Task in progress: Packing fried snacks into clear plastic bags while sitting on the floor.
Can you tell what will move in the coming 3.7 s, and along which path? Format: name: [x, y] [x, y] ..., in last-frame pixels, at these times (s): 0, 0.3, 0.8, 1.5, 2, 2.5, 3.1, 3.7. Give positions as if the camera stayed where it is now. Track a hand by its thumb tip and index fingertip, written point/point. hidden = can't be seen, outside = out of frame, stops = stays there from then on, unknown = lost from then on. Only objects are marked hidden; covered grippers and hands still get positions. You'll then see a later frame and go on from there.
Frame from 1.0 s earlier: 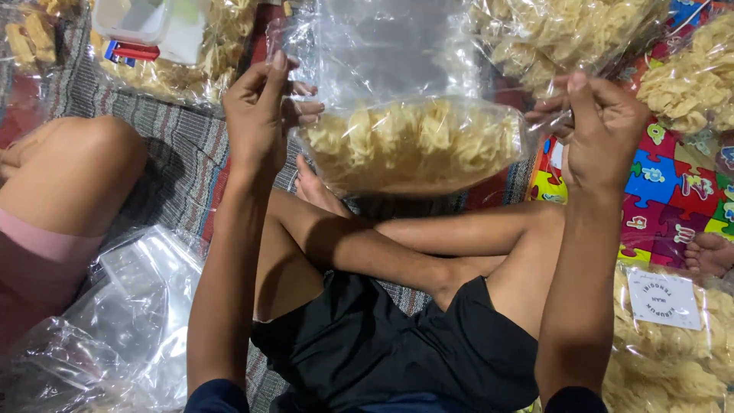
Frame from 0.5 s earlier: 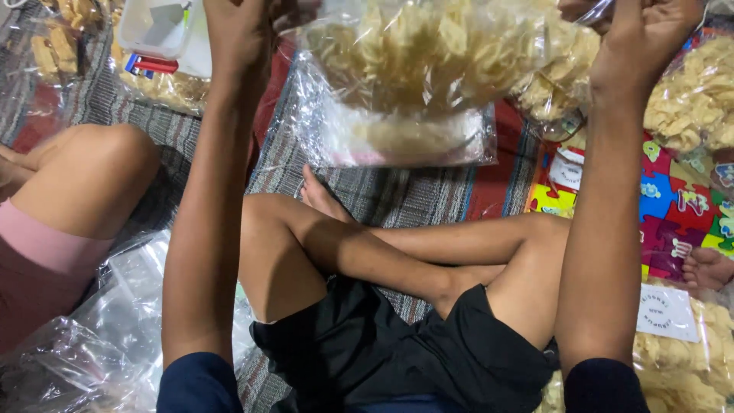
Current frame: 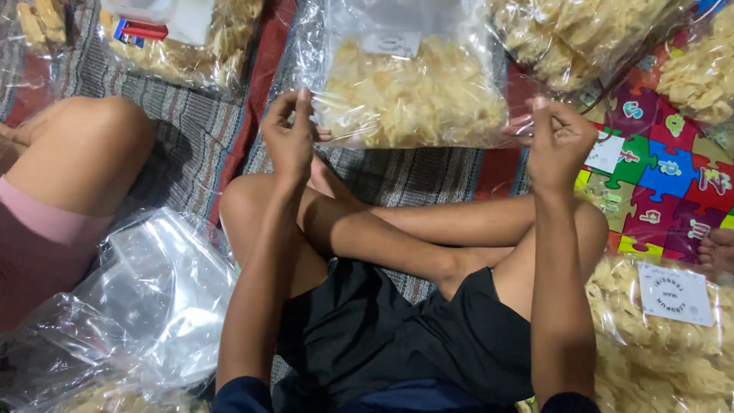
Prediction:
left hand: [305, 93]/[314, 98] [323, 99]/[331, 104] [341, 121]/[344, 125] [342, 125]/[344, 129] [334, 122]/[336, 122] [336, 123]/[339, 124] [337, 122]/[339, 124] [342, 124]/[345, 125]
right hand: [539, 101]/[526, 107] [529, 112]/[518, 116] [506, 131]/[497, 133] [494, 127]/[491, 130] [502, 130]/[509, 122] [493, 132]/[484, 139] [488, 151]/[490, 145] [491, 152]/[501, 157]

